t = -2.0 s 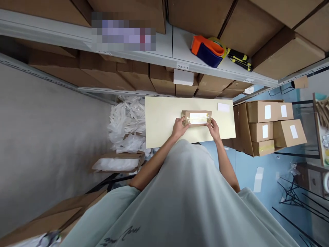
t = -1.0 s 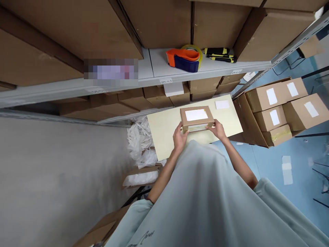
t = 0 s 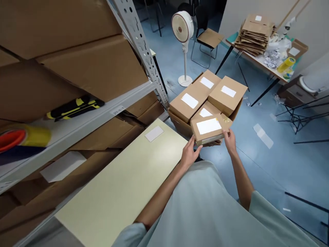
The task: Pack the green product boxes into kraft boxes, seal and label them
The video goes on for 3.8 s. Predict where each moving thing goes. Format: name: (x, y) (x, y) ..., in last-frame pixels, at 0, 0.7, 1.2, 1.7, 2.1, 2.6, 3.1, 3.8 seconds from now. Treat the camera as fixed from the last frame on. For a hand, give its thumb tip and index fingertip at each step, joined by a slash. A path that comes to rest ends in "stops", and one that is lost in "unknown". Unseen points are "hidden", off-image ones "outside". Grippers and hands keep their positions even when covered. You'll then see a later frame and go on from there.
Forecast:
sealed kraft box with white label: (210, 128) (209, 113) stops
left hand: (200, 146)/(196, 135) (197, 136)/(197, 131) (120, 197)/(127, 190) outside outside outside outside outside
right hand: (223, 130)/(222, 131) (197, 120)/(195, 117) (123, 194)/(122, 189) outside outside outside outside outside

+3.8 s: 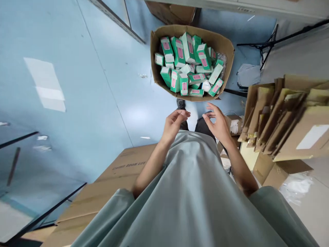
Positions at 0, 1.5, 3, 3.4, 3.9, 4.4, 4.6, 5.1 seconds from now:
green product box with pink picture: hidden (188, 109) outside outside outside outside outside outside
left hand: (186, 112)/(187, 115) (183, 120)/(181, 107) outside/(222, 242) outside/(217, 246) outside outside outside outside
right hand: (203, 115)/(205, 103) (191, 104)/(198, 99) outside outside outside outside outside outside

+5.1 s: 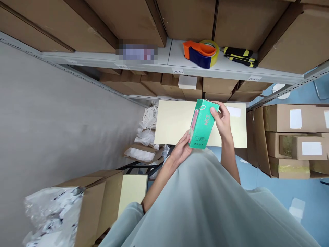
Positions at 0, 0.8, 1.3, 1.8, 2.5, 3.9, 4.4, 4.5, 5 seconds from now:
green product box with pink picture: (203, 124) (200, 130) (200, 134) (189, 134) (188, 140) (184, 138) (187, 137) (187, 137) (189, 136)
left hand: (191, 135)/(194, 129) (187, 137)/(192, 133) (192, 146)/(193, 132) (178, 142)/(185, 136) (175, 149)/(186, 140) (177, 152)/(183, 137) (180, 153)/(181, 136) (181, 152)/(181, 136) (180, 150)/(183, 133)
right hand: (210, 108)/(208, 103) (207, 114)/(207, 110) (203, 118)/(204, 112) (191, 118)/(192, 112) (193, 125)/(193, 115) (193, 125)/(193, 117) (190, 124)/(193, 118) (191, 124)/(193, 118) (194, 126)/(197, 116)

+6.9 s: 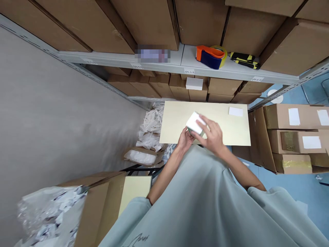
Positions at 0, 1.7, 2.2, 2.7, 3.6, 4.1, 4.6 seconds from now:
green product box with pink picture: (196, 125) (173, 114) (170, 112) stops
left hand: (189, 124)/(193, 128) (169, 120)/(166, 119) (161, 119)/(159, 120) (158, 161)/(153, 161) outside outside unknown
right hand: (193, 132)/(194, 122) (172, 104)/(172, 102) (169, 105)/(171, 103) (159, 157)/(160, 154) outside outside outside

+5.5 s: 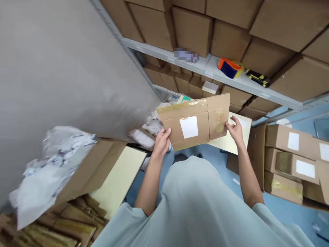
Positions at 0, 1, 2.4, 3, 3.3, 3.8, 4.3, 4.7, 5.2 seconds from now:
foldable kraft box with old tape and label: (195, 122) (211, 112) (213, 110) (213, 110) (212, 109) (213, 110) (213, 107) (214, 97) (208, 93)
left hand: (172, 128)/(170, 126) (200, 104)/(198, 102) (206, 109)/(201, 101) (204, 108)/(202, 108) (205, 106)/(201, 102) (204, 108)/(201, 104) (204, 107)/(201, 103) (208, 98)/(205, 92) (220, 73)/(222, 67)
right hand: (226, 123)/(230, 116) (227, 124)/(228, 127) (223, 119)/(231, 112) (224, 113)/(227, 112) (224, 113)/(227, 113) (224, 116)/(227, 116) (224, 114)/(227, 114) (227, 100)/(231, 98) (226, 72)/(229, 67)

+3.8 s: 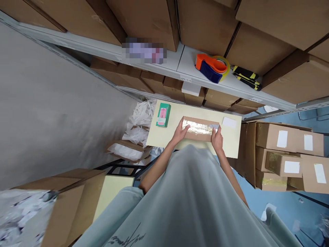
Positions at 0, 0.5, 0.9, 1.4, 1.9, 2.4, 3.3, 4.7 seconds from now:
foldable kraft box with old tape and label: (200, 129) (200, 127) (198, 129) (190, 134) stops
orange and blue tape dispenser: (212, 68) (212, 68) (212, 68) (209, 65) (203, 95) (198, 113) (207, 128) (203, 130)
left hand: (189, 124)/(185, 115) (190, 121)/(185, 113) (192, 113)/(187, 103) (202, 83)/(205, 73) (193, 110)/(194, 106) (186, 128)/(188, 121) (180, 147)/(189, 141) (174, 123)/(174, 126)
right hand: (214, 128)/(218, 125) (214, 125)/(217, 122) (215, 115)/(221, 108) (211, 75)/(214, 66) (197, 108)/(200, 101) (189, 125)/(192, 119) (210, 135)/(205, 134) (204, 138)/(209, 135)

